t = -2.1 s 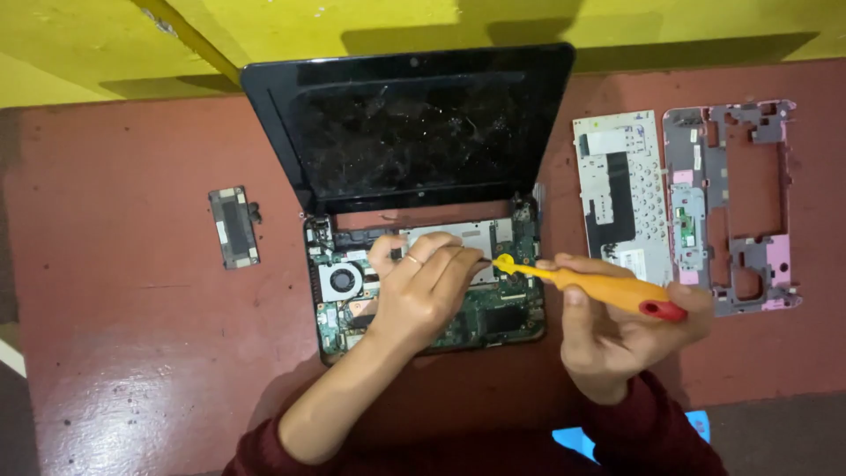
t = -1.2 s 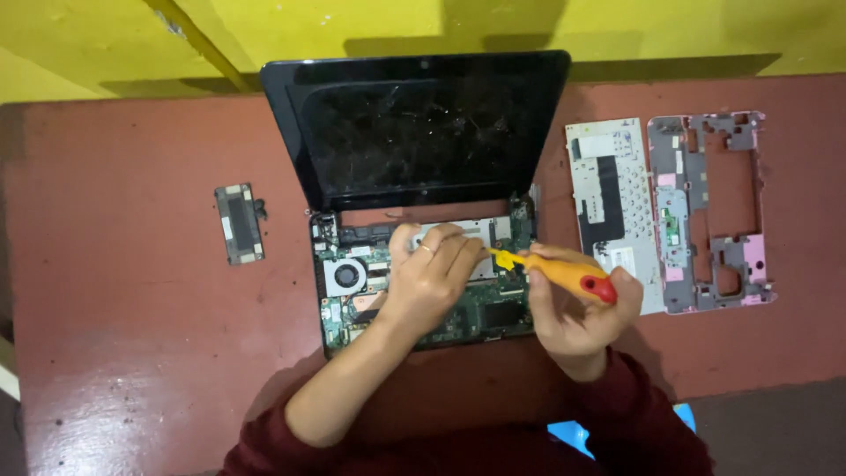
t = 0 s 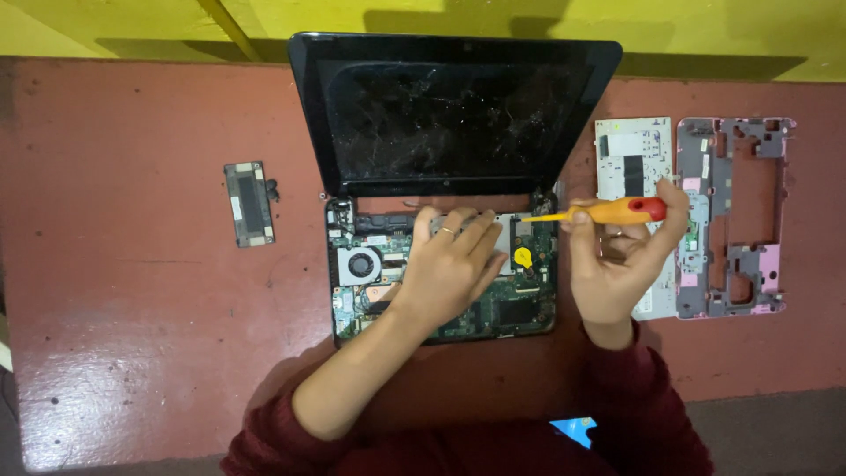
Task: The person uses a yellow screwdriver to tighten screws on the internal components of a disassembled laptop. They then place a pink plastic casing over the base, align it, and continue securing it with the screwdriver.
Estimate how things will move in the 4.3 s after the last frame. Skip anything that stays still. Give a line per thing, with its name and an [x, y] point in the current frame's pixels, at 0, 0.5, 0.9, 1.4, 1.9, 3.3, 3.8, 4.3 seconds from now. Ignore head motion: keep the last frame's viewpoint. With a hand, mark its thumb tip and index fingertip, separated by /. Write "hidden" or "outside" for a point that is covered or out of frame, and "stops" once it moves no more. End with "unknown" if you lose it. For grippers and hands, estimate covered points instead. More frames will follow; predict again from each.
yellow screwdriver with red cap: [595, 212] [598, 216] [613, 223] [597, 234] [579, 239] [548, 200] [567, 200] [548, 204]
tiny black screw: [516, 219] [507, 243] [505, 237] [499, 230] [497, 226] [514, 208] [516, 209] hidden
left hand: [505, 251]/[498, 225] [503, 249]/[508, 240] [503, 238]/[500, 237] [502, 231]/[498, 230] [492, 221]/[491, 225] [496, 232]/[494, 216] [494, 231]/[493, 214] [491, 238]/[492, 218]
right hand: [584, 213]/[669, 183] [592, 212]/[664, 174] [603, 218]/[696, 193] [583, 233]/[663, 213] [556, 237]/[646, 225] [541, 208]/[559, 165] [553, 192]/[593, 169] [542, 201]/[538, 183]

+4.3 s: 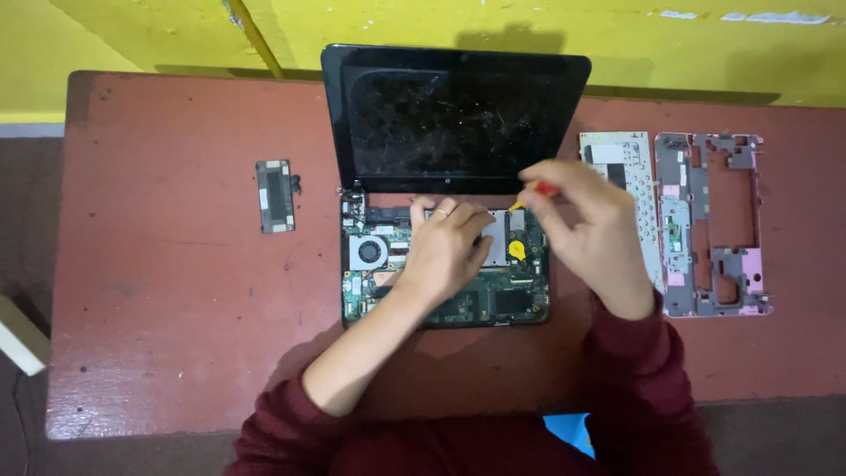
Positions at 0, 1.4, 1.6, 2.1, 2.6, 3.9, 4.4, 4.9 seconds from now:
yellow screwdriver with red cap: [533, 194] [561, 219] [568, 216] [566, 225] [549, 226] [548, 219] [560, 221] [556, 215]
left hand: [488, 239]/[489, 221] [555, 252]/[555, 209] [549, 232]/[549, 222] [549, 249]/[566, 210] [543, 234]/[560, 226] [538, 227]/[562, 215] [555, 234]/[553, 224] [486, 214]/[496, 169]
right hand: [528, 193]/[524, 176] [546, 203]/[585, 230] [544, 189]/[587, 237] [547, 220]/[572, 214] [580, 241]/[549, 220] [573, 243]/[550, 205] [556, 192]/[593, 239] [529, 207]/[546, 208]

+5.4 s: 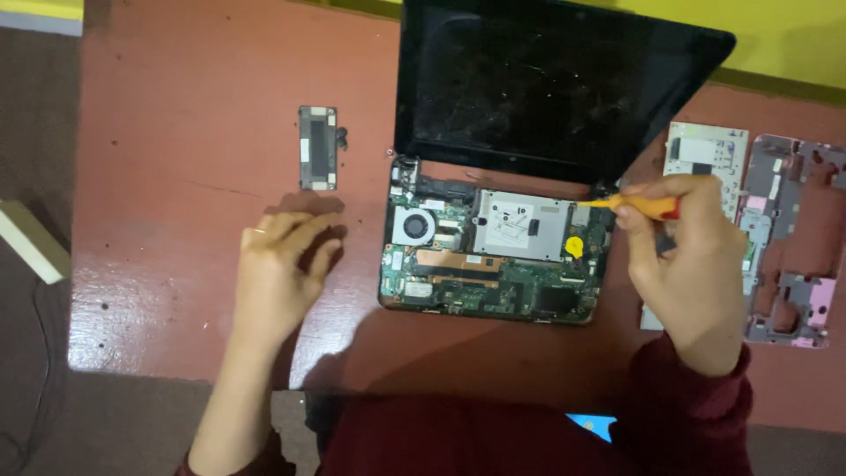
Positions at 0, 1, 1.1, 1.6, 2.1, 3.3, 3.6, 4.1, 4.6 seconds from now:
yellow screwdriver with red cap: [632, 205] [652, 273] [645, 307] [615, 327] [613, 320] [626, 321] [628, 321] [675, 305] [761, 282]
tiny black screw: hidden hidden [509, 278] [508, 288] [509, 284] [513, 278] [512, 278] [548, 282] [645, 262]
left hand: [333, 245]/[336, 219] [486, 255]/[493, 258] [494, 264]/[498, 266] [505, 284]/[505, 281] [503, 282]/[502, 276] [508, 271]/[507, 271] [508, 274]/[506, 273] [545, 282]/[545, 279] [569, 285]/[575, 239]
right hand: [628, 206]/[651, 194] [677, 283]/[715, 284] [664, 309]/[683, 350] [629, 330]/[684, 342] [624, 323]/[683, 332] [629, 336]/[704, 355] [631, 332]/[707, 349] [685, 302]/[832, 328] [760, 266]/outside

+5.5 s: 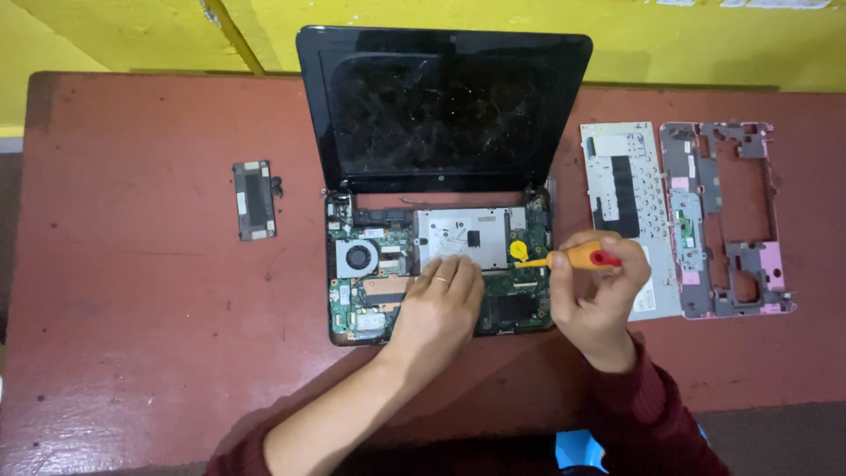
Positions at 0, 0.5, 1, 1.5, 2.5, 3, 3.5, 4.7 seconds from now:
yellow screwdriver with red cap: [571, 257] [561, 257] [576, 248] [580, 250] [547, 306] [571, 269] [564, 266] [564, 289]
tiny black screw: [512, 266] [505, 264] [491, 281] [489, 280] [469, 277] [513, 261] [510, 262] [517, 272]
left hand: [476, 285]/[477, 268] [471, 283]/[474, 267] [492, 291]/[491, 271] [486, 287]/[483, 279] [466, 271]/[469, 275] [477, 282]/[470, 258] [473, 278]/[470, 259] [480, 287]/[471, 264]
right hand: [554, 251]/[600, 236] [547, 251]/[587, 241] [583, 240]/[634, 214] [585, 242]/[638, 220] [533, 308]/[606, 323] [564, 266]/[603, 265] [553, 267]/[591, 257] [540, 294]/[572, 280]

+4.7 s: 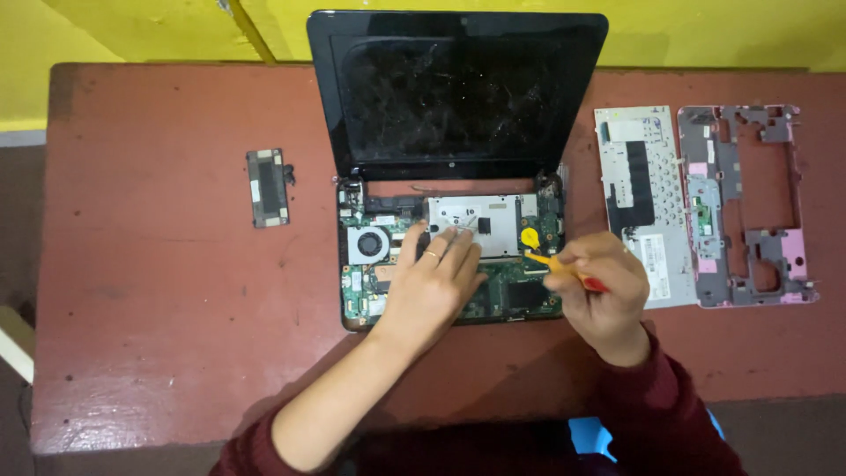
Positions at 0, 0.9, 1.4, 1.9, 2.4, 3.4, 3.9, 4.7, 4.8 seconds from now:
yellow screwdriver with red cap: [570, 271] [564, 270] [571, 310] [577, 299] [586, 306] [581, 292] [579, 293] [568, 281] [569, 287]
left hand: [486, 270]/[477, 247] [511, 340]/[506, 343] [506, 349]/[495, 359] [509, 358]/[504, 357] [515, 355]/[498, 368] [512, 348]/[495, 361] stops
right hand: [546, 276]/[578, 262] [567, 275]/[559, 256] [596, 338]/[553, 304] [572, 311]/[573, 292] [592, 331]/[576, 295] [601, 316]/[594, 306] [581, 319]/[589, 293] [561, 291]/[586, 284] [547, 302]/[608, 308]

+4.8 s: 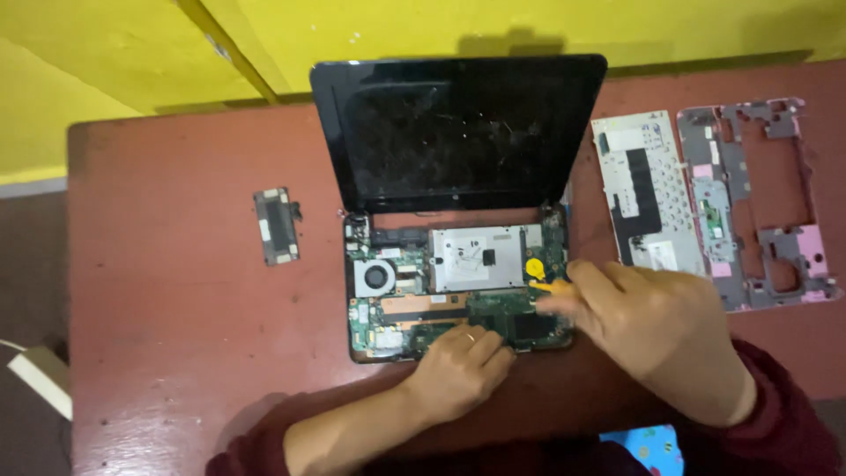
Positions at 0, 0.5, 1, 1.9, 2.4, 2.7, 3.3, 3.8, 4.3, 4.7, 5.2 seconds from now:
yellow screwdriver with red cap: [560, 288] [551, 300] [555, 305] [543, 320] [580, 309] [566, 310] [549, 307] [624, 279] [556, 275] [545, 280] [545, 280]
left hand: [513, 352]/[495, 366] [513, 365]/[495, 379] [517, 363]/[497, 379] [515, 373]/[503, 386] [514, 371]/[497, 381] [509, 361]/[493, 376] [508, 361]/[491, 378] [501, 355]/[491, 365] [390, 367]/[370, 335] [373, 373]/[356, 325] [376, 380]/[348, 323]
right hand: [539, 305]/[602, 307] [549, 307]/[592, 298] [560, 322]/[552, 327] [525, 329]/[561, 331] [562, 320]/[552, 301] [568, 337]/[562, 335] [544, 316]/[556, 318] [612, 269]/[685, 211] [543, 302]/[554, 280] [500, 366]/[519, 333] [578, 325]/[585, 308]

